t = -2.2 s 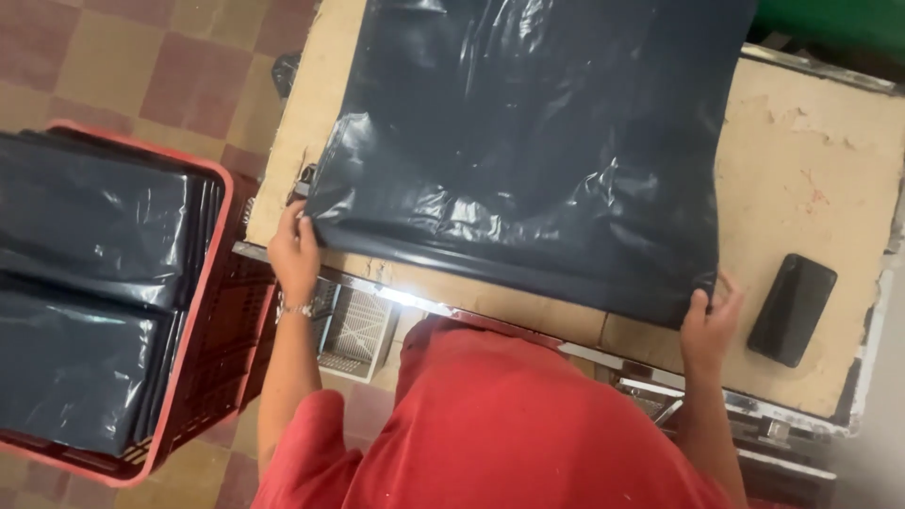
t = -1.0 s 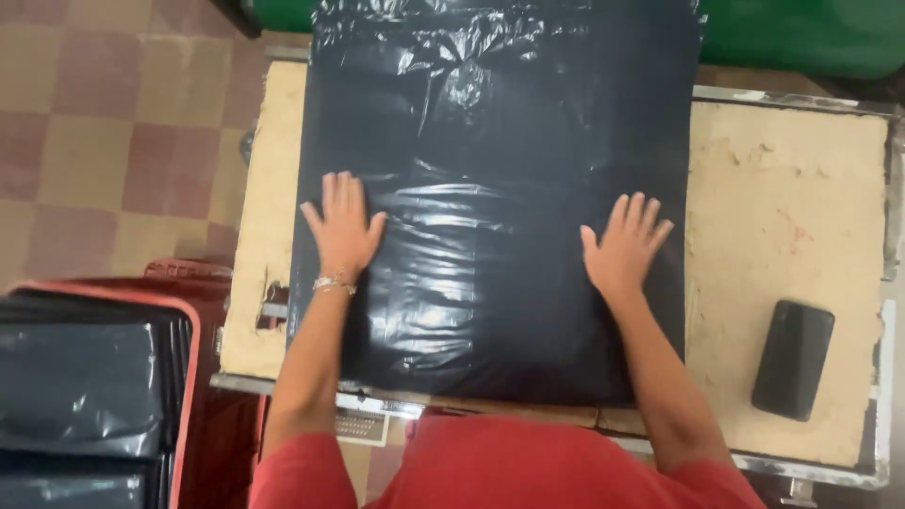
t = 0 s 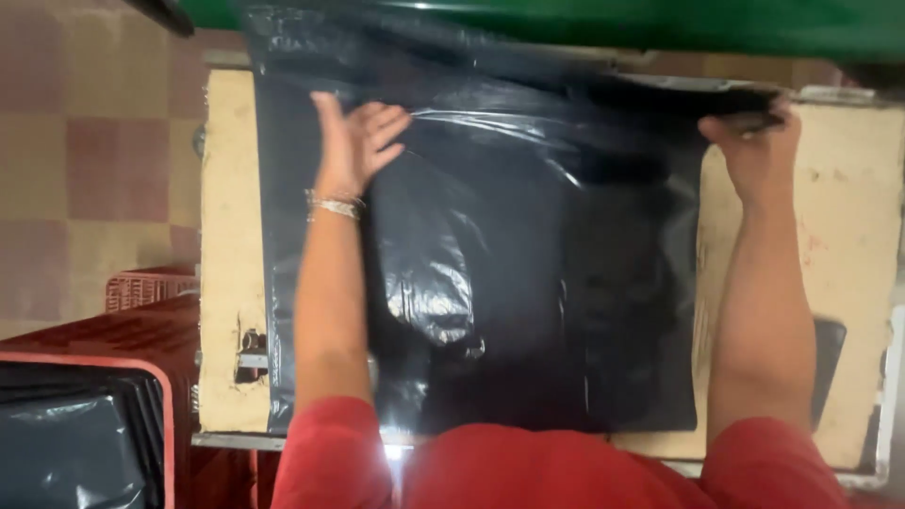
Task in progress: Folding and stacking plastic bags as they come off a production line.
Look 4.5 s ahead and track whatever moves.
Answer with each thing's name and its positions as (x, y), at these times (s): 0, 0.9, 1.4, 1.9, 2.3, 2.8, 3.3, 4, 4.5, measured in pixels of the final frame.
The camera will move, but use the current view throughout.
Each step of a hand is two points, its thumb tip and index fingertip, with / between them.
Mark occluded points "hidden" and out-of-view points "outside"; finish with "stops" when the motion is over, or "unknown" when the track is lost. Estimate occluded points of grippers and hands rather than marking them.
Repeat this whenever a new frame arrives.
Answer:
black plastic bag: (484, 233) (484, 287) (492, 287) (526, 275) (522, 299) (524, 309) (510, 293) (493, 284) (497, 316)
left hand: (315, 103)/(379, 105) (245, 182)/(230, 141) (335, 175)/(327, 137) (195, 185)/(216, 173) (294, 366)/(295, 356) (407, 344)/(385, 320) (387, 314)/(353, 282) (314, 284)/(276, 251) (395, 407)/(397, 411)
right hand: (707, 111)/(710, 117) (728, 196)/(700, 183) (627, 181)/(645, 142) (804, 147)/(804, 181) (683, 377)/(688, 368) (597, 378)/(600, 362) (572, 303)/(614, 267) (676, 270)/(730, 252) (433, 408)/(415, 363)

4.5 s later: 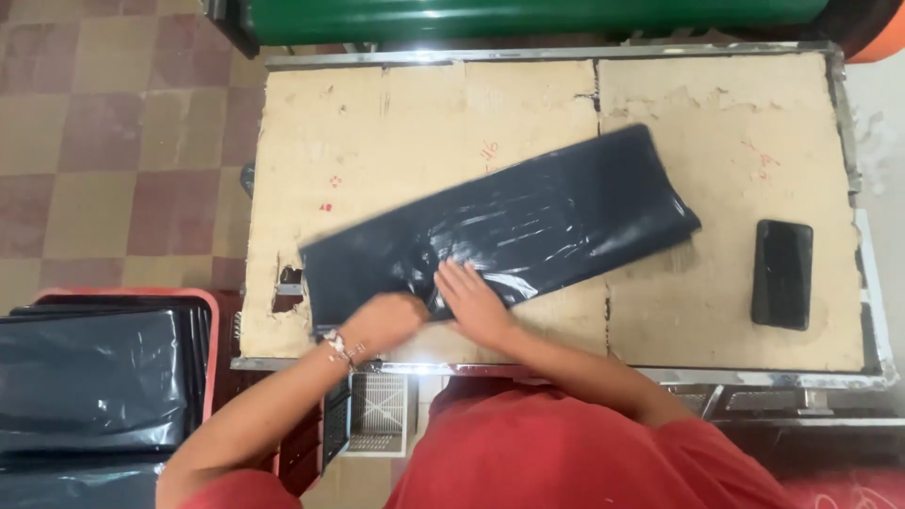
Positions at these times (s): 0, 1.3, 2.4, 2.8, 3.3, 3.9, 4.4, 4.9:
black plastic bag: (502, 233) (558, 266) (543, 308) (240, 356) outside outside outside outside
left hand: (417, 320)/(418, 325) (467, 283)/(460, 287) (481, 347)/(481, 325) (133, 488)/(113, 473) outside outside outside outside
right hand: (451, 327)/(433, 277) (588, 337)/(592, 335) (587, 287)/(577, 260) (342, 315)/(345, 314) outside/(25, 508) outside/(66, 498) outside outside

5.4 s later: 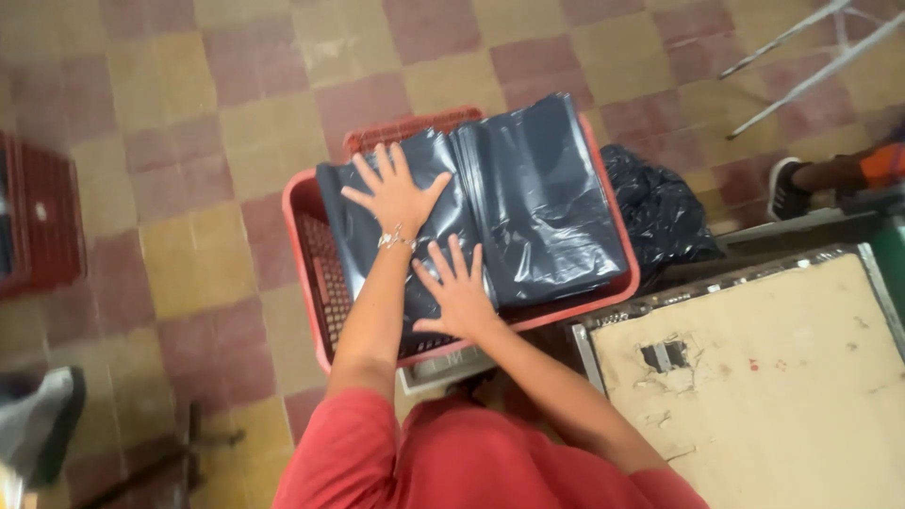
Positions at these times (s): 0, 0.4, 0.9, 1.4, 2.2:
black plastic bag: (403, 238) (414, 259) (439, 252) (439, 252) hidden
left hand: (449, 175)/(395, 145) (453, 175)/(395, 147) (526, 232)/(496, 189) (817, 499)/(830, 471) outside/(813, 497)
right hand: (413, 331)/(412, 263) (447, 379)/(448, 298) (687, 436)/(746, 424) outside outside

